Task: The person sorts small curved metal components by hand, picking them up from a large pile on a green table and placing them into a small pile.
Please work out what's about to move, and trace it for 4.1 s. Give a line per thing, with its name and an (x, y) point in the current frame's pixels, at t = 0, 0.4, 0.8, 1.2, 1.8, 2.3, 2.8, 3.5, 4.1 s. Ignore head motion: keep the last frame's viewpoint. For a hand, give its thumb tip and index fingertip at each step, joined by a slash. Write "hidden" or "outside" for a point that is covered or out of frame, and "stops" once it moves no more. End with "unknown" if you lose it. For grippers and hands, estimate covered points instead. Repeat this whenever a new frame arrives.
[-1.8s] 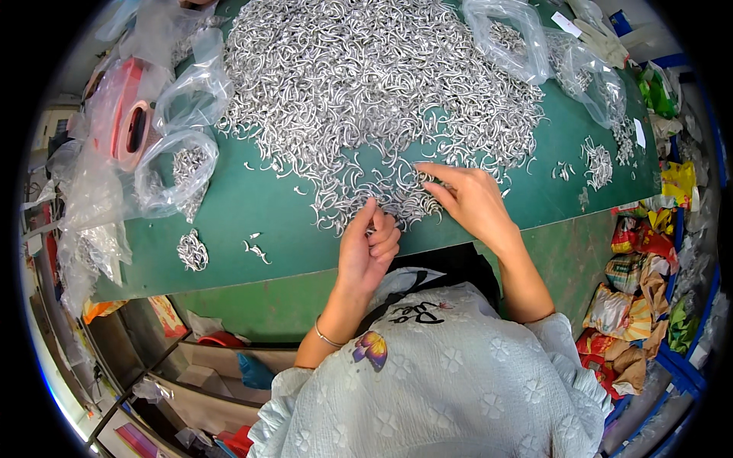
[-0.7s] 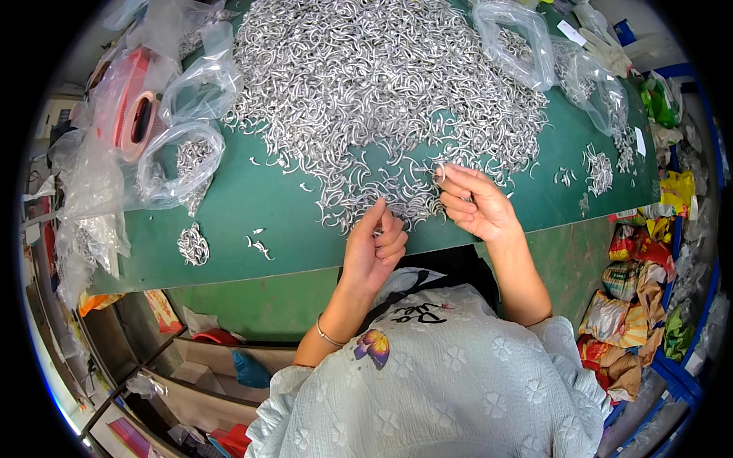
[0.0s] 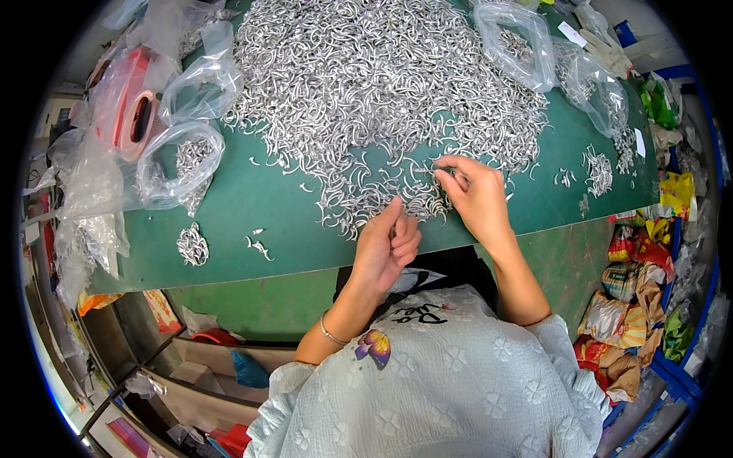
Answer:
small handful of curved silver metal pieces: hidden hidden (450, 182) hidden hidden hidden hidden hidden (465, 196)
left hand: (386, 203)/(403, 224) (398, 180)/(388, 179) (392, 186)/(406, 188) (379, 185)/(398, 189) (371, 186)/(390, 198) (369, 189)/(386, 200) (364, 192)/(381, 204) unknown
right hand: (441, 174)/(441, 163) (427, 174)/(426, 166) (427, 182)/(428, 179) (424, 181)/(426, 174) (416, 186)/(419, 179) (427, 161)/(426, 175) (460, 156)/(452, 163) (444, 179)/(449, 173) (435, 195)/(432, 188)

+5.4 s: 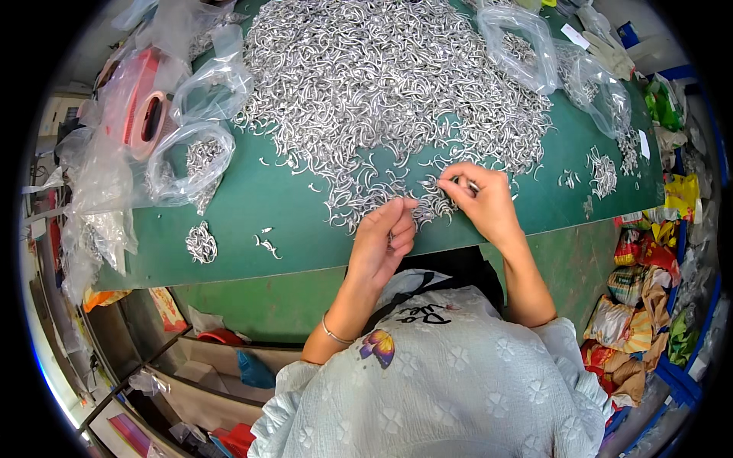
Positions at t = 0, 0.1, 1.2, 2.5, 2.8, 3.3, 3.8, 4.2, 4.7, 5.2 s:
bunch of curved silver metal pieces: (388, 237) (387, 237) (372, 248) (369, 266) (358, 267) (365, 267) (367, 253) (364, 267) (366, 273) (371, 254)
small handful of curved silver metal pieces: (471, 188) (465, 189) hidden (424, 213) stops
left hand: (394, 200)/(414, 205) (393, 199)/(413, 205) (372, 214)/(376, 246) (368, 233)/(394, 240) (354, 231)/(364, 255) (364, 230)/(378, 228) (360, 223)/(378, 219) (359, 228)/(376, 233) (357, 229)/(370, 254) (353, 219)/(380, 218)
right hand: (436, 191)/(436, 182) (437, 192)/(436, 184) (403, 204)/(402, 184) (395, 218)/(392, 215) (391, 200)/(391, 194) (398, 195)/(401, 189) (395, 218)/(394, 215) (389, 204)/(387, 196) (386, 203)/(386, 194) (393, 224)/(392, 217)

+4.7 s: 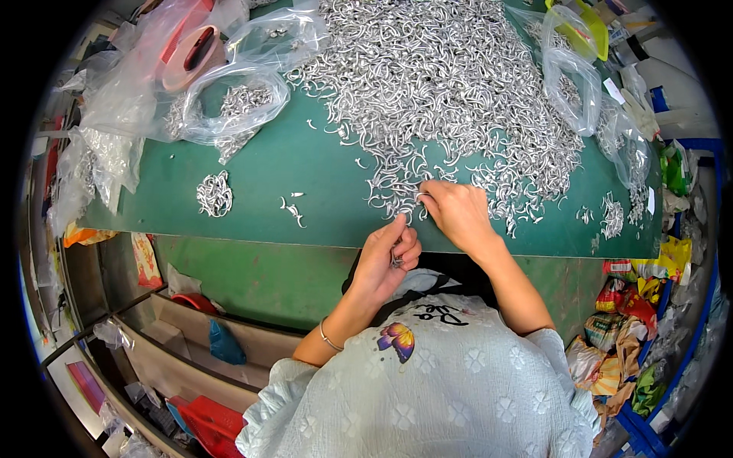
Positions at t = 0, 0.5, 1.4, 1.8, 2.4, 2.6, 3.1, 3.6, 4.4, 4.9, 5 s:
bunch of curved silver metal pieces: (396, 260) (402, 243) hidden hidden (383, 245) (384, 245) (383, 251) (401, 245) (379, 244) (386, 248) (384, 250)
small handful of curved silver metal pieces: (465, 215) (466, 214) (462, 207) hidden hidden hidden hidden (456, 242) (565, 222) hidden hidden
curved silver metal piece: hidden hidden hidden hidden hidden (423, 189) (447, 187) (426, 236) hidden hidden hidden
left hand: (396, 214)/(404, 242) (392, 204)/(418, 209) unknown
right hand: (425, 197)/(427, 188) (434, 217)/(434, 210) (466, 175)/(451, 192) (405, 196)/(407, 185) (439, 178)/(439, 174) (429, 188)/(430, 182) (457, 175)/(447, 181) (439, 210)/(431, 225) (577, 194)/(566, 210) (614, 201)/(615, 206) (615, 203)/(617, 204)

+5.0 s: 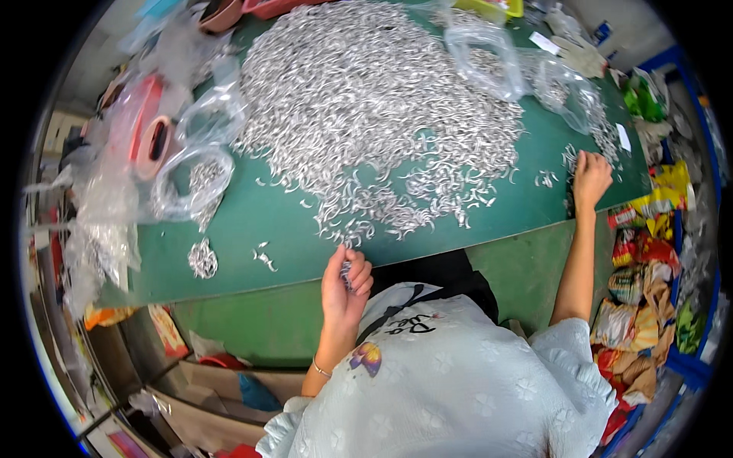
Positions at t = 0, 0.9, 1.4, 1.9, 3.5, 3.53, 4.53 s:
left hand: (340, 246)/(350, 257) (335, 252)/(345, 262) (329, 245)/(350, 233) (327, 246)/(337, 260) (330, 247)/(338, 268) stops
right hand: (583, 154)/(587, 154) (377, 209)/(374, 200) (394, 189)/(386, 178) (352, 214)/(347, 208) (347, 195)/(351, 190) (342, 197)/(346, 186) (388, 188)/(393, 187)

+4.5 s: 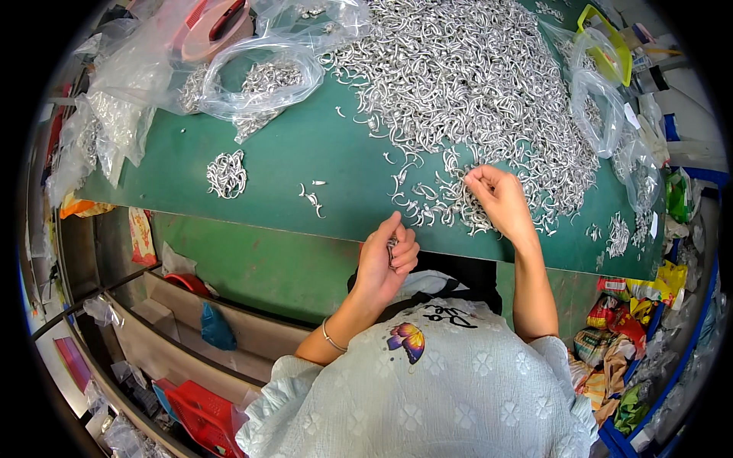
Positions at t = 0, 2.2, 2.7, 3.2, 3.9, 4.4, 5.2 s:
bunch of curved silver metal pieces: (391, 251) hidden hidden (396, 248) (404, 248) (422, 239) (408, 248)
curved silver metal piece: hidden hidden hidden (487, 183) (485, 188) (440, 225) hidden
right hand: (470, 178)/(474, 179) (459, 192)/(464, 183) (527, 177)/(518, 176) (485, 185)/(494, 188) (488, 178)/(482, 188) (448, 226)/(447, 226) (457, 176)/(468, 162)

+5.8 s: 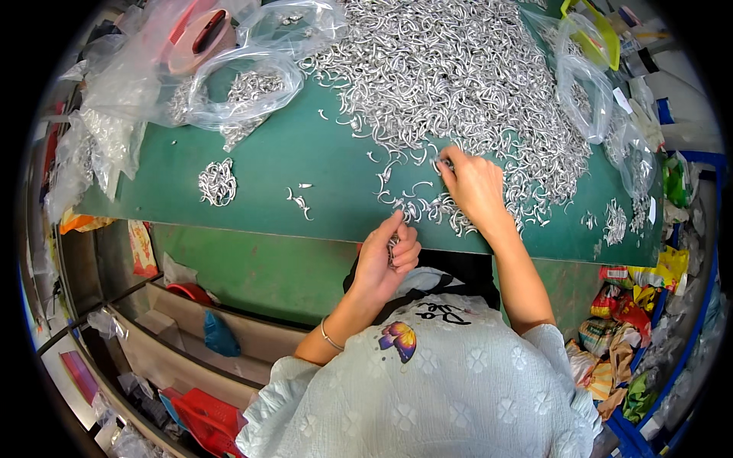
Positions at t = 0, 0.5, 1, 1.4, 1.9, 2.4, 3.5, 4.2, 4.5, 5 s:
bunch of curved silver metal pieces: (393, 246) (392, 248) (390, 248) (404, 245) (408, 249) (400, 252) (398, 246) (394, 248) (412, 259) (399, 243)
left hand: (394, 213)/(399, 237) (394, 214)/(400, 236) (392, 215)/(398, 237) (399, 208)/(420, 218) (418, 228)/(430, 215) (402, 214)/(417, 225) (399, 210)/(408, 235) (400, 216)/(409, 238) (432, 251)/(437, 249) (402, 208)/(422, 217)
right hand: (443, 164)/(448, 157) (452, 178)/(460, 170) (462, 174)/(468, 179) (442, 199)/(443, 203) (431, 157)/(440, 158) (429, 138)/(437, 124) (448, 163)/(450, 143) (459, 179)/(465, 174) (445, 186)/(449, 175) (445, 192)/(445, 191)

